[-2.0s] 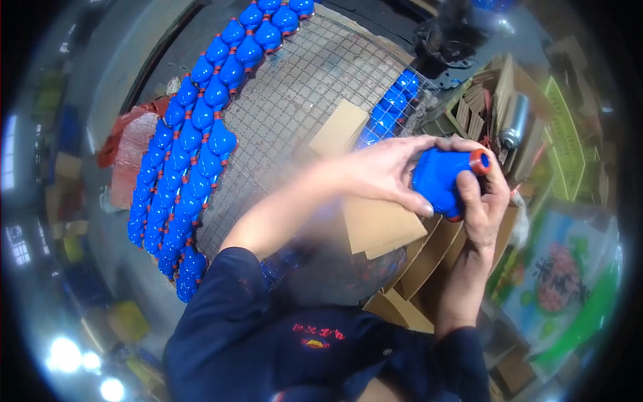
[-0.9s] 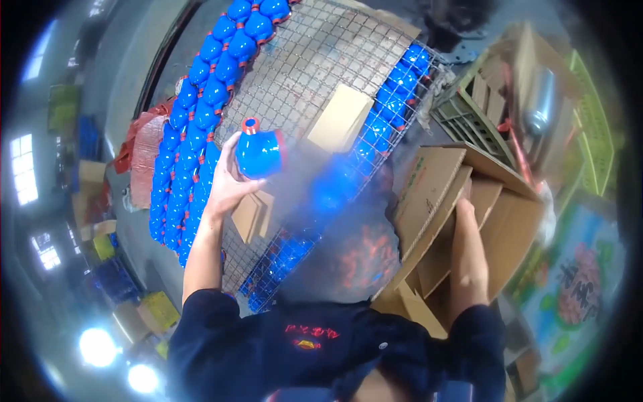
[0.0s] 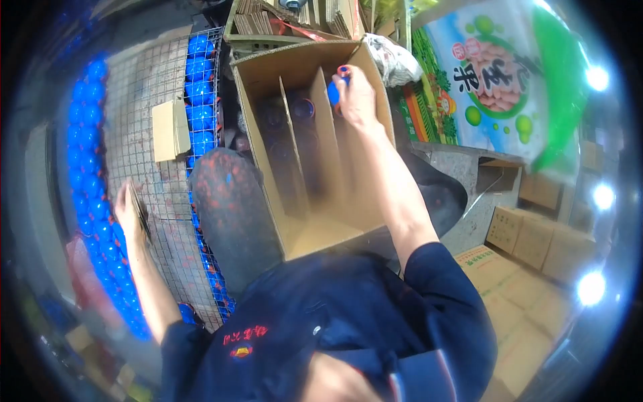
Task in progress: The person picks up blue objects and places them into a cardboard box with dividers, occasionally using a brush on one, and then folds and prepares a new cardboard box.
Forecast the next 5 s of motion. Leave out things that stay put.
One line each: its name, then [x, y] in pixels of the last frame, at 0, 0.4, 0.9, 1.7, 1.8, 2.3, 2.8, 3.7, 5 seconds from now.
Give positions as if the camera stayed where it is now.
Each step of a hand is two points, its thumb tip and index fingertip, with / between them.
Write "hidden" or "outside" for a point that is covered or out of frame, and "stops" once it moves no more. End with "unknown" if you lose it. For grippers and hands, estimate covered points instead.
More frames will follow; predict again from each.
blue meter housing with red rims: hidden [130, 244] [130, 240] [157, 282] [159, 284] [251, 194] hidden hidden hidden
blue meter housing with red rims: hidden hidden hidden [134, 248] [134, 246] [156, 260] [150, 257] [312, 159] hidden
blue meter housing with red rims: hidden hidden hidden hidden hidden hidden hidden [184, 305] [307, 168]
small bunch of cardboard sheets: [140, 211] [152, 262] [147, 256] [155, 258] [155, 254] [172, 298] [186, 287] [202, 313] [248, 265]
left hand: [127, 190]/[129, 183] [140, 253]/[124, 261] [136, 239]/[120, 244] [143, 250]/[127, 260] [143, 247]/[129, 259] [149, 278]/[156, 259] [166, 262]/[133, 261] [192, 310]/[174, 318] [234, 247]/[261, 247]
right hand: [338, 77]/[345, 70] [327, 96]/[331, 93] [331, 82]/[332, 77] [155, 225]/[153, 247] [159, 222]/[155, 246] [313, 120]/[297, 124] [294, 179]/[292, 172] [334, 109]/[327, 113] [310, 215]/[312, 164]

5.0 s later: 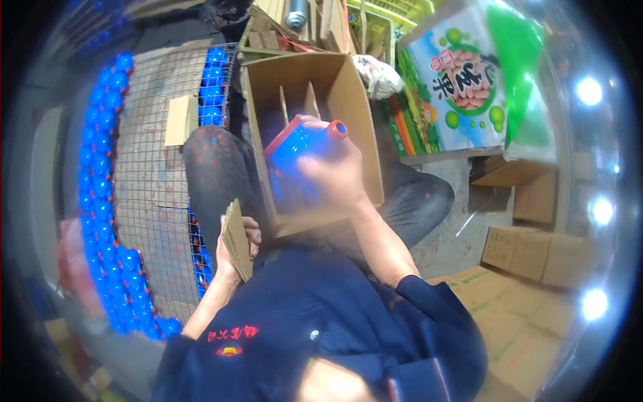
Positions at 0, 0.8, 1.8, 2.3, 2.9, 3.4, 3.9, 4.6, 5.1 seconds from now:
blue meter housing with red rims: [301, 149] hidden hidden hidden [322, 164] [334, 153] [350, 120] [346, 112] [333, 83]
small bunch of cardboard sheets: [237, 239] [258, 72] [269, 75] [269, 74] [276, 68] [270, 69] [251, 88] [253, 132] [254, 133]
left hand: [226, 217]/[252, 225] [226, 36]/[264, 31] [248, 43]/[262, 39] [253, 36]/[272, 40] [267, 45]/[273, 41] [257, 45]/[260, 39] [258, 46]/[275, 67] [297, 101]/[299, 100] [292, 86]/[322, 102]
right hand: [299, 167]/[304, 127] [325, 156]/[334, 147] [272, 132]/[271, 131] [305, 161]/[308, 154] [320, 89]/[322, 78] [334, 167]/[342, 148] [333, 149]/[368, 99] [330, 136]/[368, 99] [304, 108]/[357, 75]

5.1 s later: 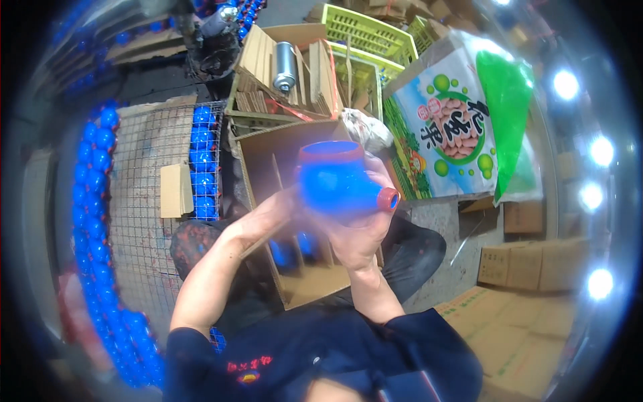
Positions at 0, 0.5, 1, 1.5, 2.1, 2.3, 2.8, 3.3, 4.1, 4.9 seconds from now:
blue meter housing with red rims: [337, 181] [239, 158] [212, 159] [228, 167] [228, 161] [227, 167] [175, 171] [174, 168] [194, 165] [177, 178]
small bunch of cardboard sheets: [263, 236] [220, 222] [204, 220] [219, 212] [223, 212] [225, 215] [205, 219] [179, 228] [181, 217] [184, 235]
left hand: [300, 198]/[323, 189] [204, 159]/[256, 150] [183, 158]/[228, 142] [203, 147]/[248, 140] [215, 145]/[261, 143] [220, 154]/[263, 152] [187, 164]/[225, 157] [154, 177]/[204, 157] [164, 168]/[212, 158] [159, 177]/[200, 163]
right hand: [311, 210]/[361, 171] [230, 192]/[257, 153] [242, 189]/[237, 158] [243, 145]/[238, 127] [249, 143]/[260, 120] [250, 143]/[260, 117] [189, 146]/[196, 125] outside outside [320, 178]/[308, 173]

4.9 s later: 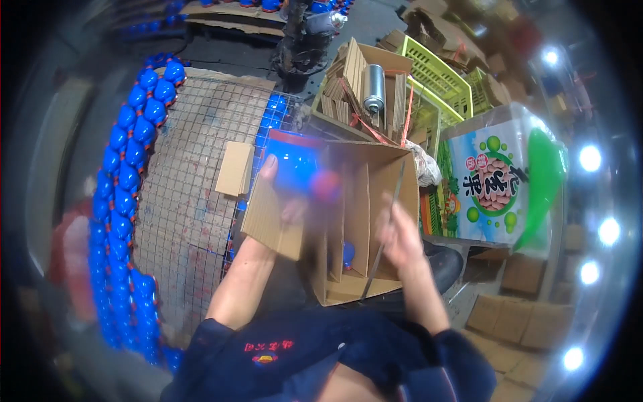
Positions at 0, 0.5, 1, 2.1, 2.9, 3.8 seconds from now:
blue meter housing with red rims: [296, 164] [283, 283] [293, 282] [292, 281] [292, 281] [284, 276]
small bunch of cardboard sheets: [274, 218] [267, 329] [276, 324] stops
hacksaw blade: [386, 226] [335, 237] [269, 247] [266, 246] [264, 246] [379, 248]
left hand: [269, 155]/[307, 156] [266, 277]/[288, 279] [275, 276]/[293, 280] [275, 274]/[290, 282] [274, 273]/[291, 280] [257, 268]/[295, 275]
right hand: [398, 201]/[386, 193] [353, 288]/[349, 282] [316, 275]/[319, 271] [315, 271]/[321, 270] [314, 272]/[320, 271] [396, 283]/[391, 280]

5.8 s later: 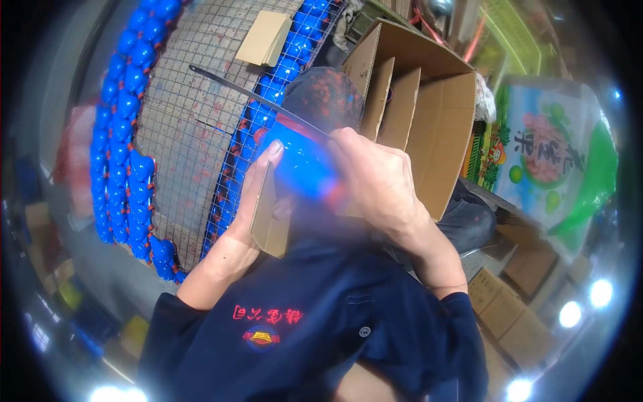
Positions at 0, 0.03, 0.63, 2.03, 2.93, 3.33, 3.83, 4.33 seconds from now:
hacksaw blade: [269, 104] [269, 104] [300, 123] [265, 101] [263, 100] [267, 95] [265, 100] [307, 128]
right hand: [334, 153]/[340, 147] [334, 153]/[340, 147] [369, 180]/[364, 167] [330, 147]/[335, 140] [327, 145]/[336, 142] [328, 143]/[338, 143] [328, 146]/[339, 146] [374, 181]/[373, 169]

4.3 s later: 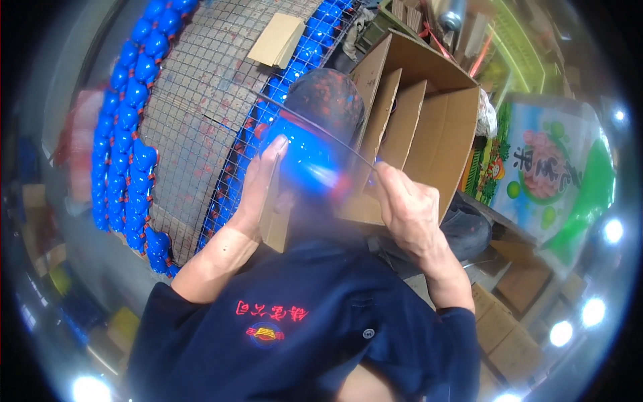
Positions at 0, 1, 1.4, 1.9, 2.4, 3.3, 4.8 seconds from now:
blue meter housing with red rims: [303, 155] [296, 150] [324, 87] [373, 65] [355, 48] [351, 57] [404, 88]
small bunch of cardboard sheets: [274, 211] [258, 202] [256, 152] [335, 107] [322, 82] [321, 93] [351, 106]
hacksaw blade: [313, 128] [396, 95] [528, 46] hidden hidden hidden hidden
left hand: [278, 136]/[303, 148] [263, 129]/[309, 153] [268, 58]/[342, 61] [348, 48]/[379, 77] [331, 34]/[369, 63] [326, 41]/[366, 71] [404, 61]/[410, 94]
right hand: [375, 183]/[375, 171] [404, 165]/[396, 158] [483, 24]/[480, 22] unknown

